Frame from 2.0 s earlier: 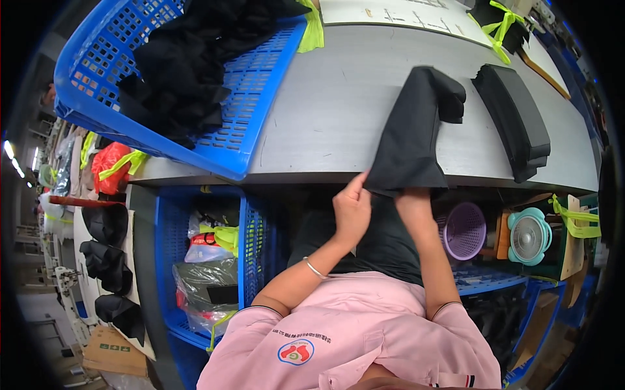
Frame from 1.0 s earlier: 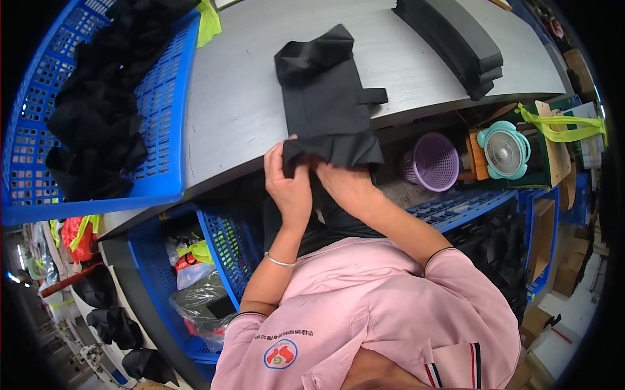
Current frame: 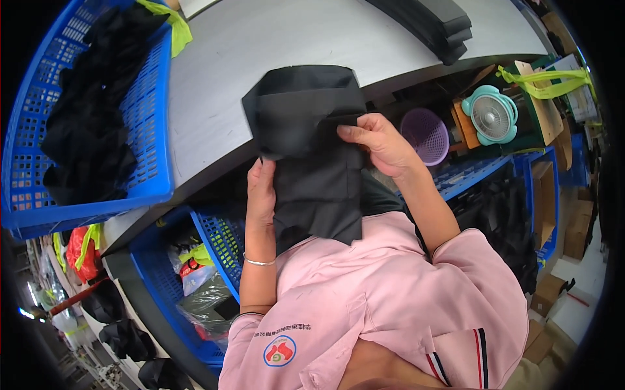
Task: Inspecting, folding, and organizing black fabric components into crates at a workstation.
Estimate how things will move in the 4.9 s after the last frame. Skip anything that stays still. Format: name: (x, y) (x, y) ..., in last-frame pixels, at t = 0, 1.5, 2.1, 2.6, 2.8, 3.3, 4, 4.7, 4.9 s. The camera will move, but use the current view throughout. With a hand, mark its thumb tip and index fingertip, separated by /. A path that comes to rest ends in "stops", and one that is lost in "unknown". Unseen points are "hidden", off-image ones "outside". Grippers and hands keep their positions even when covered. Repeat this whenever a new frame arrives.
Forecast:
black fabric sleeve with loop: hidden hidden hidden (89, 146) (89, 147) (281, 71) (318, 66) (358, 103) (322, 106)
left hand: (273, 157)/(284, 144) (345, 193)/(347, 174) (224, 122)/(221, 107) (133, 128)/(127, 126) (125, 124)/(121, 122) (296, 138)/(295, 126) (307, 99)/(312, 83) (371, 157)/(370, 154) (280, 77)/(280, 80)
right hand: (337, 129)/(328, 127) (474, 230)/(493, 237) (476, 232)/(479, 228) (442, 182)/(441, 175) (415, 167)/(412, 155) (295, 101)/(308, 66) (320, 132)/(318, 121) (319, 57)/(312, 54) (300, 102)/(288, 91)

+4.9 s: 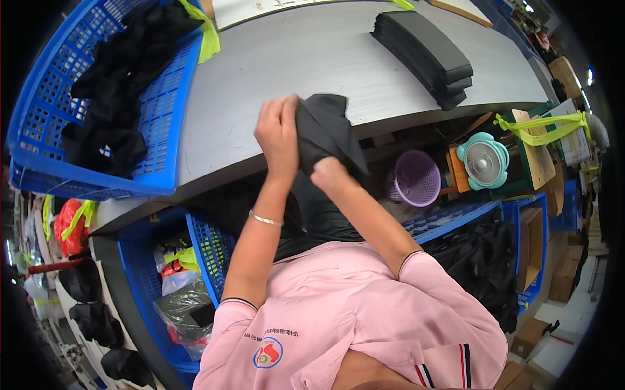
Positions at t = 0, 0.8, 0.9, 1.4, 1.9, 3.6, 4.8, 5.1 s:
black fabric sleeve with loop: (327, 135) (301, 161) (291, 177) (356, 213) (299, 188) (250, 112) (286, 71) (292, 71)
left hand: (294, 103)/(294, 105) (281, 134)/(284, 139) (256, 129)/(269, 139) (327, 211)/(338, 195) (295, 110)/(303, 99) (246, 146)/(254, 133) (292, 104)/(307, 103) (313, 116)/(303, 112)
right hand: (308, 128)/(299, 117) (340, 126)/(338, 120) (339, 143)/(338, 146) (282, 162)/(294, 176) (289, 203)/(294, 211) (321, 78)/(321, 77) (318, 117)/(329, 101) (323, 120)/(328, 109)

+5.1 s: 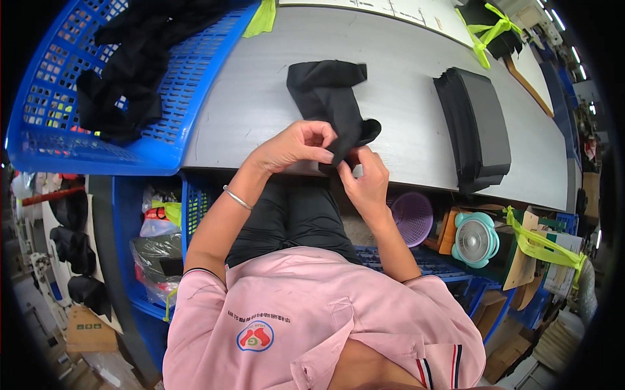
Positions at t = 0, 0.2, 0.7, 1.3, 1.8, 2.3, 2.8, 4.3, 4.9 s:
black fabric sleeve with loop: (332, 105) (334, 111) (337, 95) (324, 108) (314, 89) (304, 94) (304, 94) (318, 127) (342, 140)
dark gray stiffener panel: (485, 122) (485, 122) (485, 122) (485, 122) (483, 116) (405, 94) (267, 145) hidden hidden
left hand: (332, 158)/(324, 150) (314, 132)/(312, 130) (318, 137)/(311, 128) (326, 114)/(324, 103) (311, 90)/(301, 71) (331, 166)/(344, 129) (291, 181)/(308, 153) (316, 199)/(341, 182) (317, 185)/(321, 152)
right hand: (341, 160)/(351, 151) (375, 151)/(377, 146) (336, 150)/(345, 142) (338, 153)/(345, 151) (472, 132)/(486, 128) (412, 162)/(415, 157) (321, 203)/(330, 206) (325, 164)/(328, 156) (358, 154)/(355, 134)

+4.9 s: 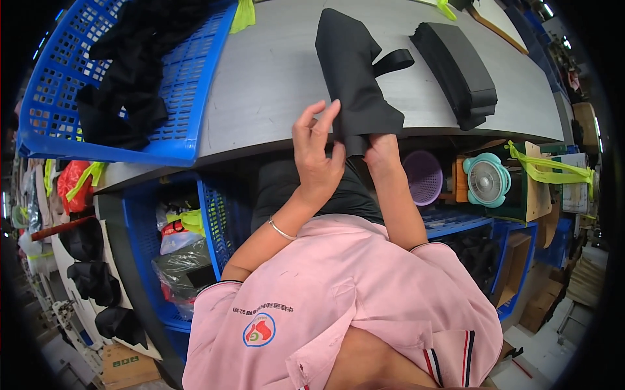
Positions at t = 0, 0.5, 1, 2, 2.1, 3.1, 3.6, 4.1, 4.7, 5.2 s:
black fabric sleeve with loop: (353, 83) (346, 90) (342, 90) (325, 80) (324, 78) (323, 99) (337, 166) (384, 228) hidden hidden
left hand: (336, 137)/(336, 102) (328, 142)/(345, 109) (335, 148)/(342, 109) (298, 144)/(308, 134) (302, 145)/(312, 137) (293, 173)/(293, 170) (309, 171)/(314, 161) (344, 201)/(354, 190) (329, 198)/(333, 185) (173, 59)/(145, 63)
right hand: (365, 103)/(357, 90) (366, 106)/(355, 99) (358, 102)/(346, 100) (317, 132)/(317, 125) (318, 133)/(318, 123) (310, 161)/(311, 151) (383, 183)/(389, 173) (409, 203)/(401, 196) (493, 286)/(496, 293) (357, 203)/(364, 184)

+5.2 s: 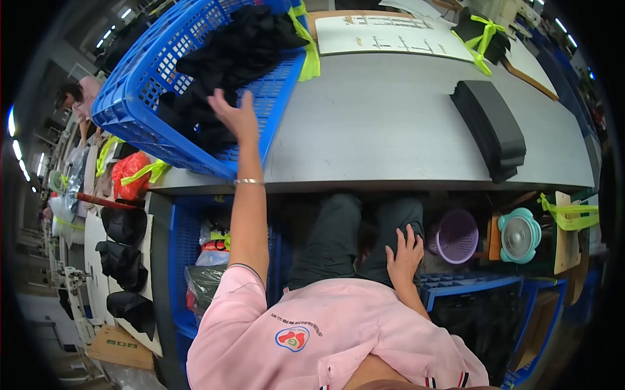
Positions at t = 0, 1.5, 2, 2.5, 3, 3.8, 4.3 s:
black fabric sleeve with loop: hidden (305, 88) (361, 169) (384, 153) (415, 173) (412, 197) (347, 199)
left hand: (250, 93)/(224, 90) (296, 103)/(288, 89) (334, 158)/(349, 148) (385, 179)/(374, 161) (400, 197)/(402, 195) (399, 228)/(402, 230) (339, 133)/(343, 134)
right hand: (393, 250)/(401, 232) (400, 248)/(410, 234) (387, 190)/(395, 173) (393, 190)/(390, 187) (389, 207)/(389, 196) (388, 169)/(387, 166) (354, 254)/(349, 242)

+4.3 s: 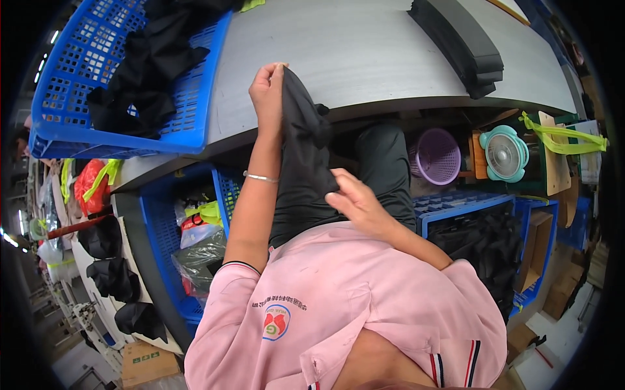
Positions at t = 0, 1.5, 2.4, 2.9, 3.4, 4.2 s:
black fabric sleeve with loop: (307, 136) (354, 191) (289, 159) (293, 143) (310, 154) (295, 118)
left hand: (283, 67)/(289, 67) (363, 136)/(377, 132) (287, 153)/(293, 130) (318, 151)/(316, 126) (317, 160)/(319, 137) (254, 129)/(276, 115)
right hand: (329, 197)/(321, 184) (280, 190)/(277, 192) (356, 142)/(341, 131) (350, 126)/(360, 97) (362, 127)/(362, 121) (373, 114)/(373, 114)

